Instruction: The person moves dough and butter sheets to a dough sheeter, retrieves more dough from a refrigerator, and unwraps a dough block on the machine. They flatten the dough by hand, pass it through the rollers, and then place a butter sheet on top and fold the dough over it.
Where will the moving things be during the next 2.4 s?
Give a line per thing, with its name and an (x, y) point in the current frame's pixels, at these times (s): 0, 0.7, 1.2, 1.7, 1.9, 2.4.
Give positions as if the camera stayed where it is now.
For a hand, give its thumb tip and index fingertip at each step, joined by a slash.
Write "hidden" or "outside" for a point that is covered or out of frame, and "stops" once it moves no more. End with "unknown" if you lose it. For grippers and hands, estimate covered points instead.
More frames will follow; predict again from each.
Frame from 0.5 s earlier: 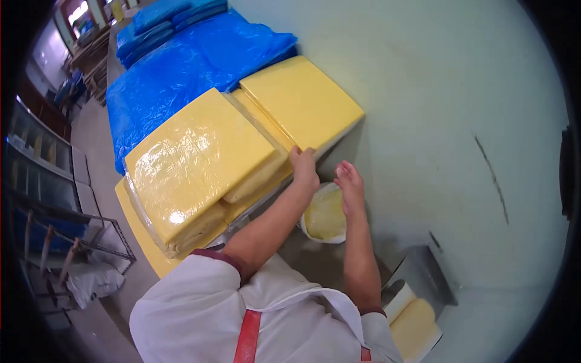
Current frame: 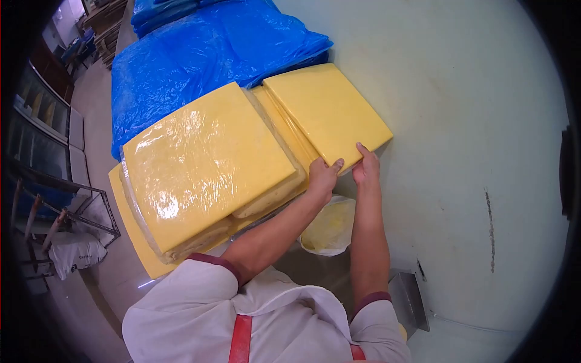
square yellow butter sheet: (328, 113) (333, 137) (329, 129) (403, 279) (404, 337) outside
left hand: (341, 164)/(339, 158) (338, 201)/(353, 203) (311, 225)/(323, 228) (405, 232)/(419, 241) (417, 289)/(422, 299) outside
right hand: (359, 144)/(360, 140) (369, 183)/(371, 175) (360, 175)/(362, 168) (393, 327)/(402, 319) outside outside

